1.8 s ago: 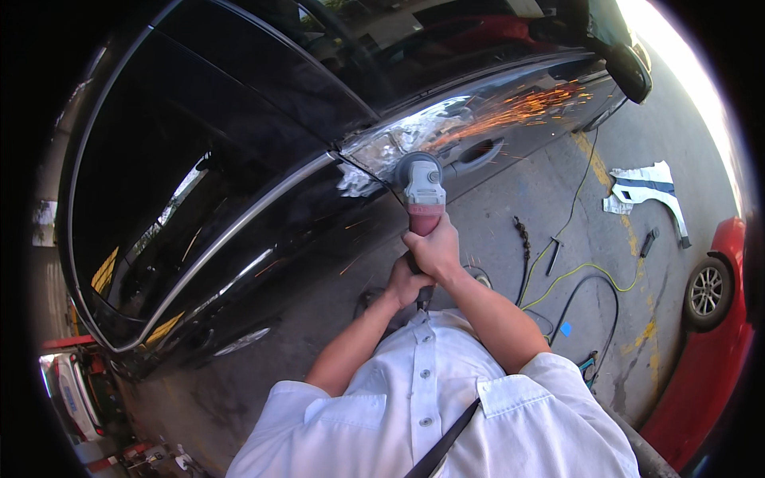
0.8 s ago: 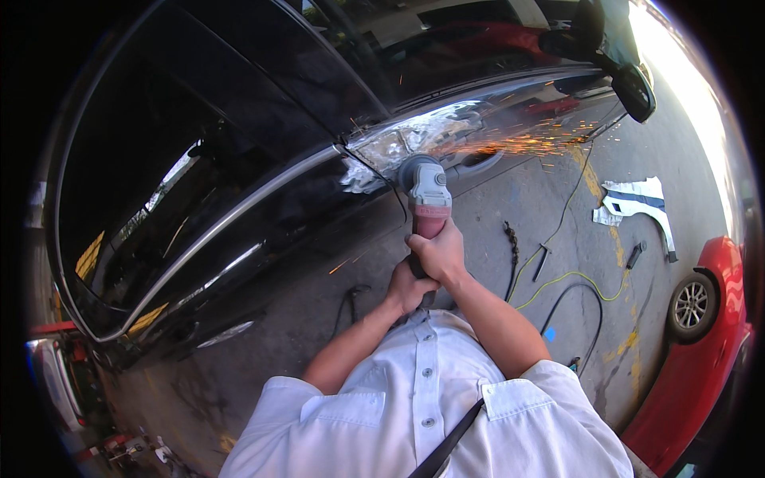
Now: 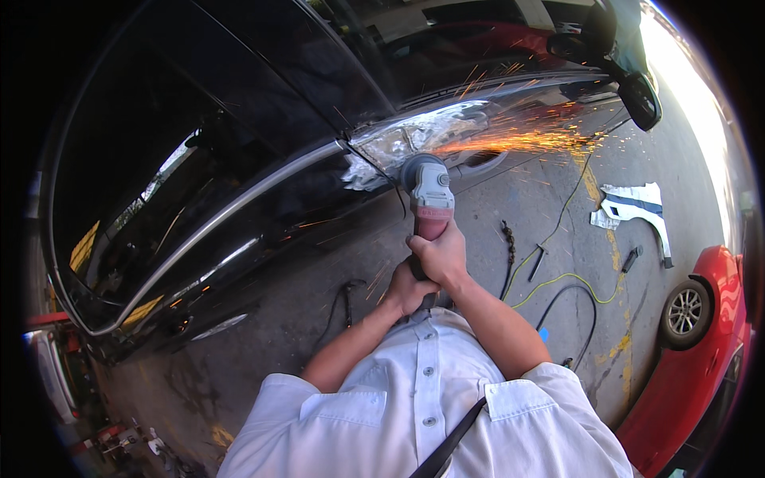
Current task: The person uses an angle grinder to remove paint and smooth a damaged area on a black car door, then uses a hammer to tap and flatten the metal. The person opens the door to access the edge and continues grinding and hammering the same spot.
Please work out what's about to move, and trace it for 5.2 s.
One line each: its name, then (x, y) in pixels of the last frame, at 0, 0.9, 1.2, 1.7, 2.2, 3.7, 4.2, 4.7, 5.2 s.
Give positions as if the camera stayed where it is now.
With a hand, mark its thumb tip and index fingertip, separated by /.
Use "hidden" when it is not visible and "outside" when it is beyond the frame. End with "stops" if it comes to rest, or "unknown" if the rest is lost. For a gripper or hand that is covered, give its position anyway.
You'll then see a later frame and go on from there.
red and grey angle grinder: (432, 213) (434, 205) (436, 206) (436, 202) (444, 215) (418, 215) (412, 211) (428, 217) (414, 226)
left hand: (437, 286)/(437, 273) (440, 275)/(442, 265) (441, 276)/(442, 265) (443, 272)/(444, 261) (443, 279)/(443, 265) (434, 281)/(433, 261) (431, 278)/(431, 256) (433, 282)/(433, 261) (428, 290)/(425, 269)
right hand: (414, 237)/(432, 222) (420, 228)/(437, 214) (422, 229)/(439, 214) (421, 225)/(439, 211) (425, 234)/(440, 221) (404, 242)/(426, 224) (401, 238)/(422, 218) (409, 239)/(431, 222) (401, 251)/(418, 230)

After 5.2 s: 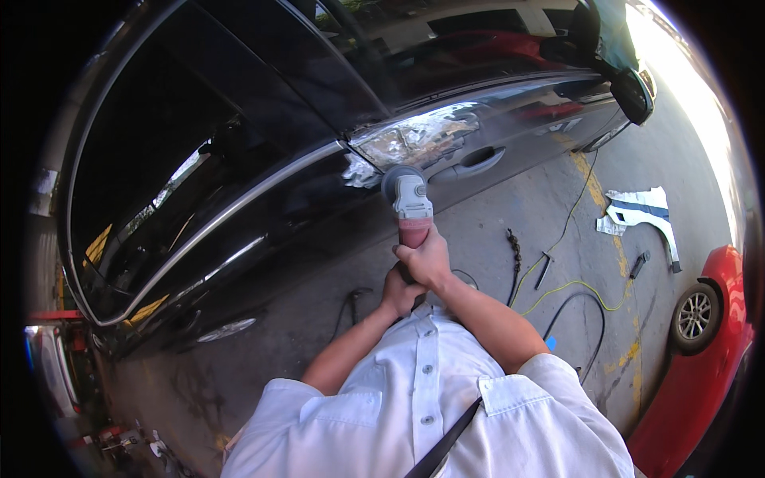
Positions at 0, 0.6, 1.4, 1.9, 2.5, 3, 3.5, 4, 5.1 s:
red and grey angle grinder: (412, 223) (391, 223) (386, 224) (392, 223) (419, 207) (438, 192) (433, 201) (456, 189) (448, 186)
left hand: (427, 286)/(424, 266) (415, 286)/(407, 267) (410, 285)/(395, 266) (411, 286)/(397, 270) (424, 271)/(413, 253) (445, 250)/(430, 236) (458, 251)/(438, 231) (457, 249)/(434, 229) (436, 246)/(415, 230)
right hand: (399, 246)/(417, 227) (382, 250)/(394, 228) (375, 251)/(385, 228) (381, 246)/(393, 229) (404, 229)/(413, 212) (424, 211)/(430, 199) (427, 219)/(431, 203) (443, 206)/(443, 200) (435, 203)/(433, 198)

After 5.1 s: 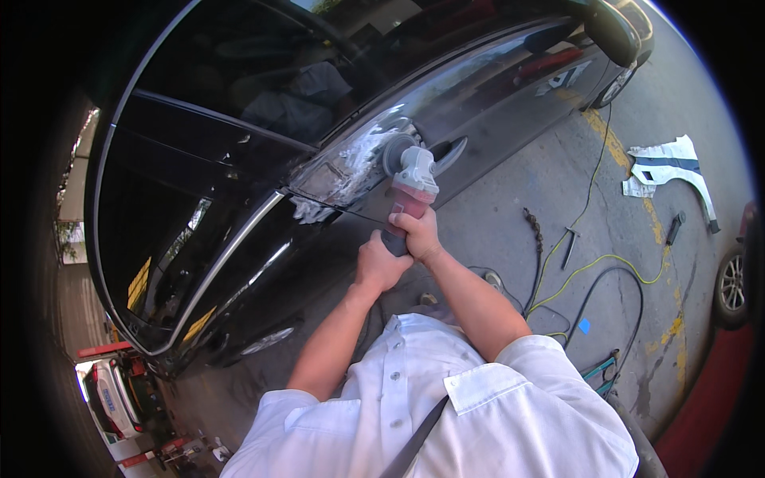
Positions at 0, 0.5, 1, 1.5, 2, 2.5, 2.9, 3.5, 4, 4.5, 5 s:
red and grey angle grinder: (410, 196) (396, 187) (367, 202) (400, 188) (387, 197) (381, 210) (368, 205) (375, 211) (405, 224) (386, 221) (364, 215)
left hand: (407, 261)/(386, 246) (424, 247)/(415, 233) (425, 244)/(418, 233) (445, 243)/(436, 230) (437, 254)/(432, 236) (437, 260)/(431, 242) (425, 257)/(417, 237) (427, 264)/(425, 245) (448, 283)/(443, 260) (440, 274)/(434, 256) (421, 262)/(414, 246)
right hand: (392, 221)/(394, 213) (389, 207)/(399, 194) (374, 224)/(382, 200) (396, 216)/(406, 196) (385, 229)/(402, 204) (379, 243)/(394, 215) (365, 240)/(379, 212) (371, 244)/(388, 219) (391, 258)/(409, 232) (380, 255)/(394, 229) (360, 248)/(373, 222)

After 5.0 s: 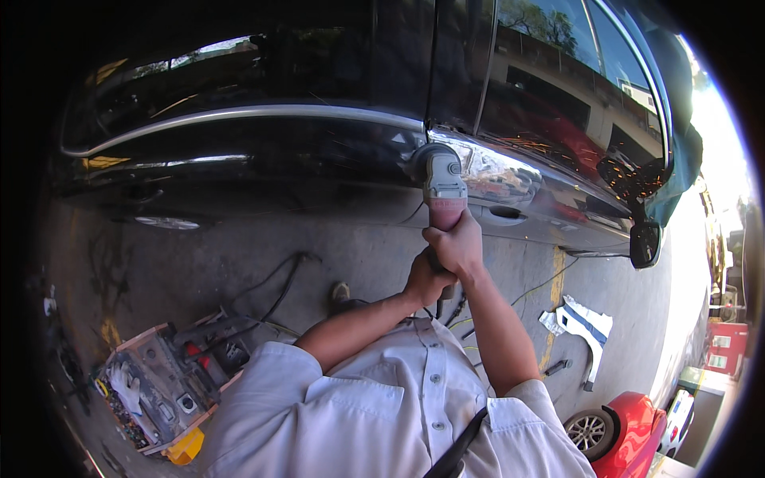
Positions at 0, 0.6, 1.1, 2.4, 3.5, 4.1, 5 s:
red and grey angle grinder: (445, 206) (484, 265) (481, 323) (440, 417) hidden hidden hidden
left hand: (457, 275)/(452, 257) (444, 332)/(446, 294) (413, 357)/(435, 322) (434, 305)/(435, 294) (408, 178)/(401, 156) (398, 171)/(390, 147) (401, 191)/(401, 180)
right hand: (432, 229)/(448, 217) (459, 277)/(469, 270) (484, 317)/(486, 314) (447, 412)/(441, 411) (494, 339)/(491, 334) (496, 328)/(495, 323) (495, 333)/(496, 329)

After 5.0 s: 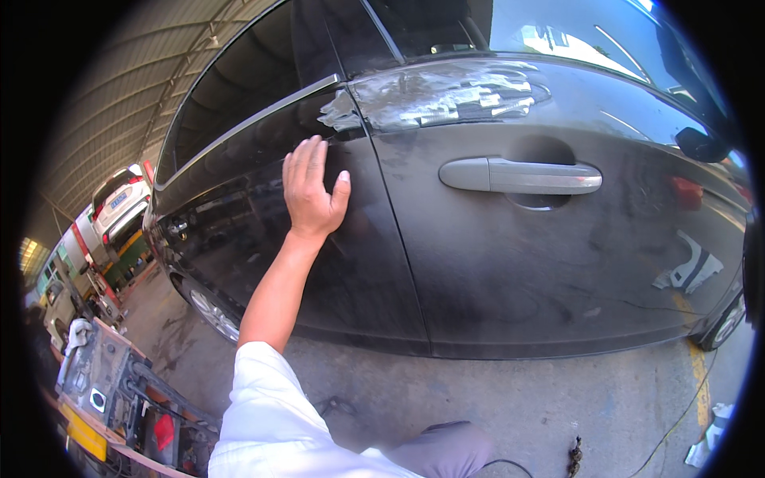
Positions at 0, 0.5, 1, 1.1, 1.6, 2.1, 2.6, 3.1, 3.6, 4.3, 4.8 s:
red and grey angle grinder: hidden (679, 430) (318, 237) (309, 249) (302, 241) (319, 223) (307, 195) (308, 195) (254, 221) (164, 273) (216, 246)
black front car door: (538, 119) (538, 119) (538, 119) (538, 119) (538, 119) (538, 119) (538, 119) (538, 119) (538, 119) (612, 189) hidden
left hand: (351, 177)/(335, 147) outside/(594, 469) (166, 365)/(208, 360) (183, 372)/(215, 366) (230, 323)/(268, 307) (243, 308)/(278, 297) (223, 281)/(249, 286) (227, 280)/(241, 274) (167, 281)/(197, 281) (127, 335)/(147, 325) (150, 313)/(189, 292)
right hand: outside outside/(664, 424) (263, 197)/(292, 212) (243, 210)/(263, 219) (254, 226)/(290, 241) (266, 210)/(307, 223) (264, 182)/(307, 200) (261, 187)/(302, 203) (201, 175)/(265, 210) (566, 317)/(587, 289) unknown

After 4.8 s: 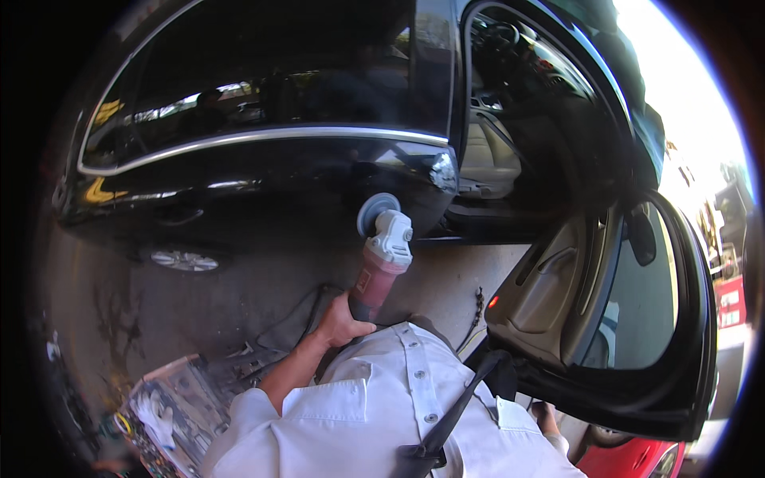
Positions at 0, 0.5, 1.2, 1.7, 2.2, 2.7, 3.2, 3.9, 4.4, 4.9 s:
red and grey angle grinder: (379, 265) (453, 251) (454, 213) (475, 221) (489, 215) (494, 205) (500, 203) (496, 225) (478, 208) (471, 212)
black front car door: (610, 299) (613, 276) stops
left hand: (372, 326)/(364, 296) (442, 311)/(438, 286) (475, 269)/(468, 258) (503, 270)/(494, 262) (519, 253)/(507, 248) (526, 236)/(518, 240) (530, 226)/(523, 237) (523, 251)/(516, 258) (505, 253)/(497, 245) (501, 264)/(493, 252)
right hand: (520, 397)/(523, 397) (470, 280)/(455, 269) (453, 228)/(455, 225) (473, 232)/(467, 231) (485, 216)/(476, 221) (486, 199)/(476, 207) (489, 192)/(476, 200) (486, 215)/(480, 224) (470, 213)/(467, 217) (470, 227)/(470, 225)

